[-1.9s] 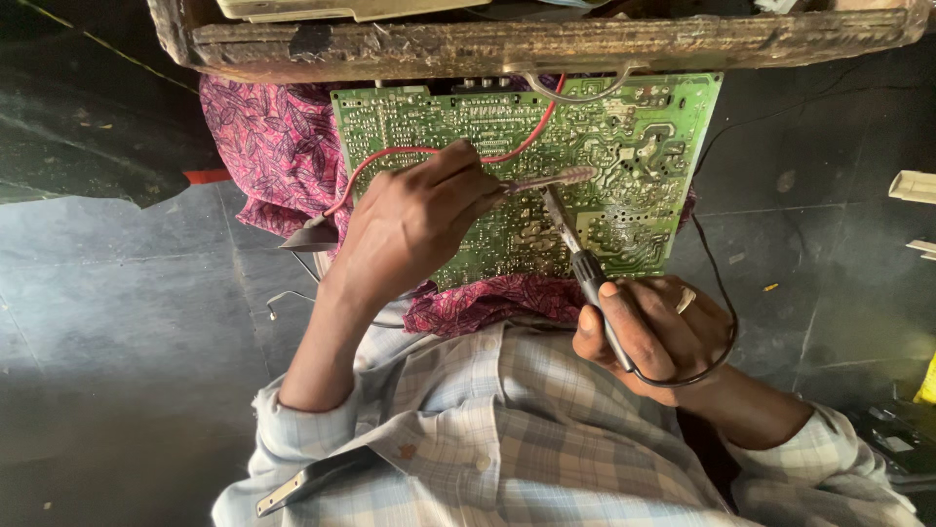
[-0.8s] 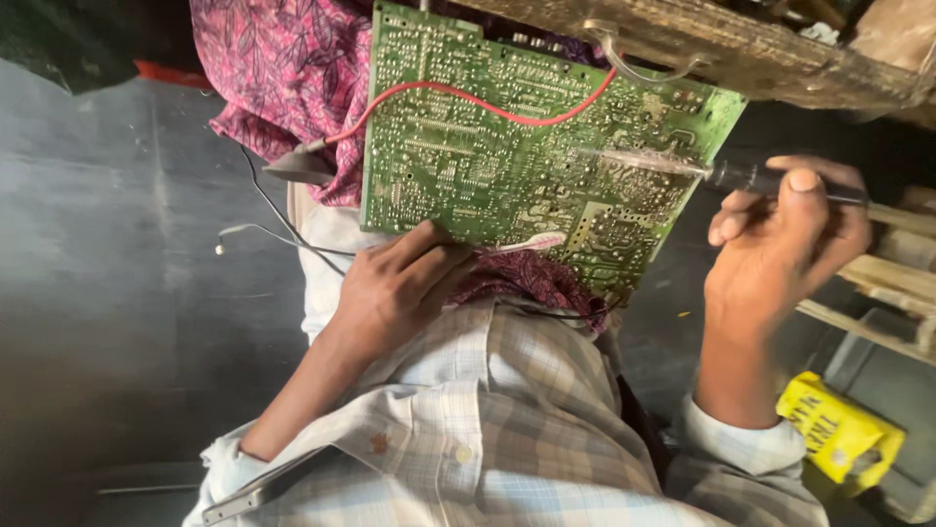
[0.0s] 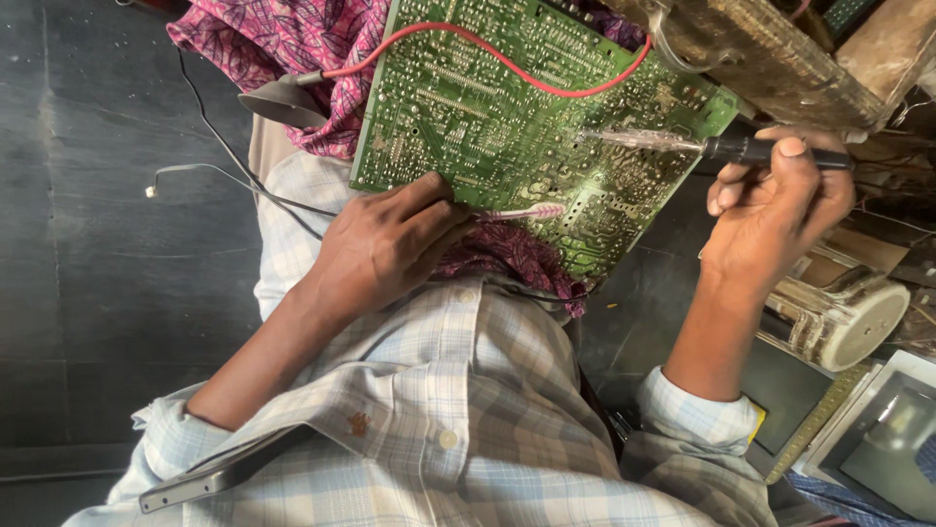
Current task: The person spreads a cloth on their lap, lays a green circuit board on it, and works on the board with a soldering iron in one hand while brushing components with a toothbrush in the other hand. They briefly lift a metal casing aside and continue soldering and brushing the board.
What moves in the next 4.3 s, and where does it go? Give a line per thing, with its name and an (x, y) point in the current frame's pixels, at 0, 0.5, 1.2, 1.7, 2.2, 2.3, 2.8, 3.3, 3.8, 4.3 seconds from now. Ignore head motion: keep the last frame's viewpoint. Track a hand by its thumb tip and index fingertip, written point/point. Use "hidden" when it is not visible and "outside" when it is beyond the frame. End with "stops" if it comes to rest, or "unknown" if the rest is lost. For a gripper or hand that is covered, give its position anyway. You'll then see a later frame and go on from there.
black-handled soldering iron: (722, 148) (728, 138) (707, 152) (719, 141) (732, 130) (735, 128) (722, 141) (810, 160) (764, 158) outside
pink toothbrush: (488, 217) (498, 193) (521, 136) (539, 94) (553, 95) (556, 96) (541, 114) (542, 197) (494, 134) (490, 148)
left hand: (463, 237)/(464, 215) (478, 211)/(472, 194) (484, 153)/(510, 120) (534, 112)/(524, 76) (514, 133)/(526, 99) (509, 146)/(523, 120) (525, 129)/(510, 124) (486, 197)/(517, 179) (455, 173)/(485, 156) (468, 168)/(466, 160)
right hand: (797, 150)/(800, 149) (802, 139)/(809, 138) (753, 150)/(777, 151) unknown

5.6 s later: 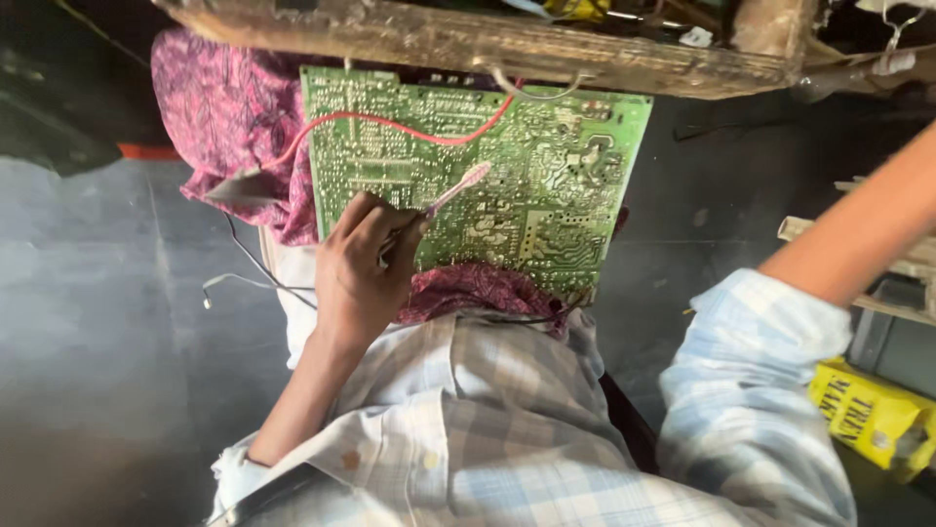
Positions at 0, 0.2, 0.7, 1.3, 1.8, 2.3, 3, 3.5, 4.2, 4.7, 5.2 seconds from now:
black-handled soldering iron: hidden hidden (665, 141) (644, 134) (652, 131) (648, 132) (690, 161) (622, 221) (615, 230) (625, 229) (616, 236)
pink toothbrush: (433, 206) (427, 201) (434, 204) (438, 202) (441, 201) (459, 190) (458, 212) (430, 235) (441, 245) (439, 222) (437, 220)
left hand: (419, 223)/(410, 223) (419, 217)/(407, 215) (425, 223)/(414, 215) (431, 222)/(418, 215) (432, 222)/(421, 214) (451, 207)/(444, 204) (442, 253)/(450, 234) (418, 249)/(410, 246) (431, 259)/(423, 251) (427, 240)/(420, 232) (425, 234)/(418, 228)
right hand: outside outside/(932, 108) (741, 120)/(736, 123) (709, 107)/(691, 124) (718, 98)/(720, 100) (714, 108)/(713, 104) (766, 159)/(759, 160) (650, 246)/(665, 214) (633, 252)/(661, 222) (646, 250)/(667, 221) (626, 258)/(656, 229)

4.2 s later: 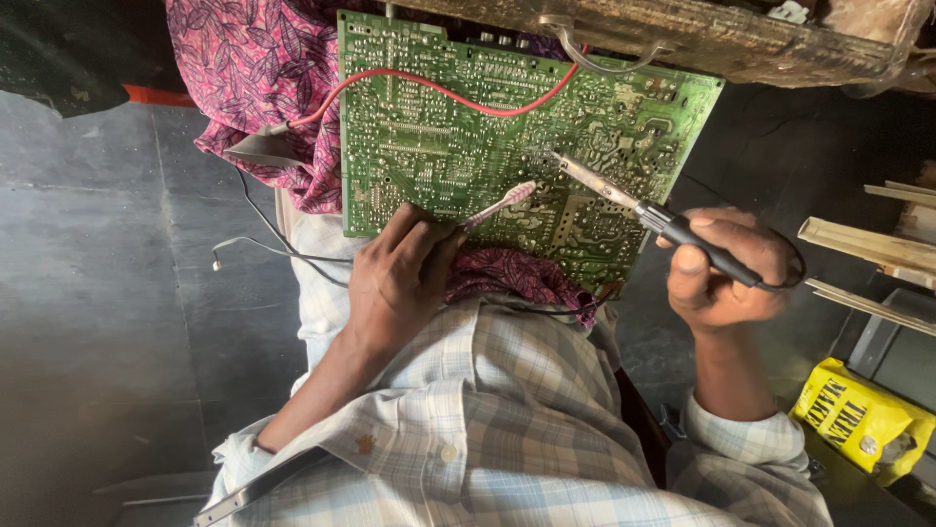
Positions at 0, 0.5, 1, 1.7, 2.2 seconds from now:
black-handled soldering iron: (663, 222) (672, 222) (662, 229) (755, 236) (664, 240)
pink toothbrush: (469, 222) (471, 198) (469, 195) (504, 193) (460, 216)
left hand: (458, 236)/(450, 228) (456, 216)/(450, 207) (454, 209)/(448, 202) (465, 218)/(493, 199) (445, 236)/(443, 227)
right hand: (681, 249)/(714, 219) (695, 248)/(720, 217) (672, 254)/(708, 226) (816, 268)/(841, 234) (682, 267)/(717, 238)

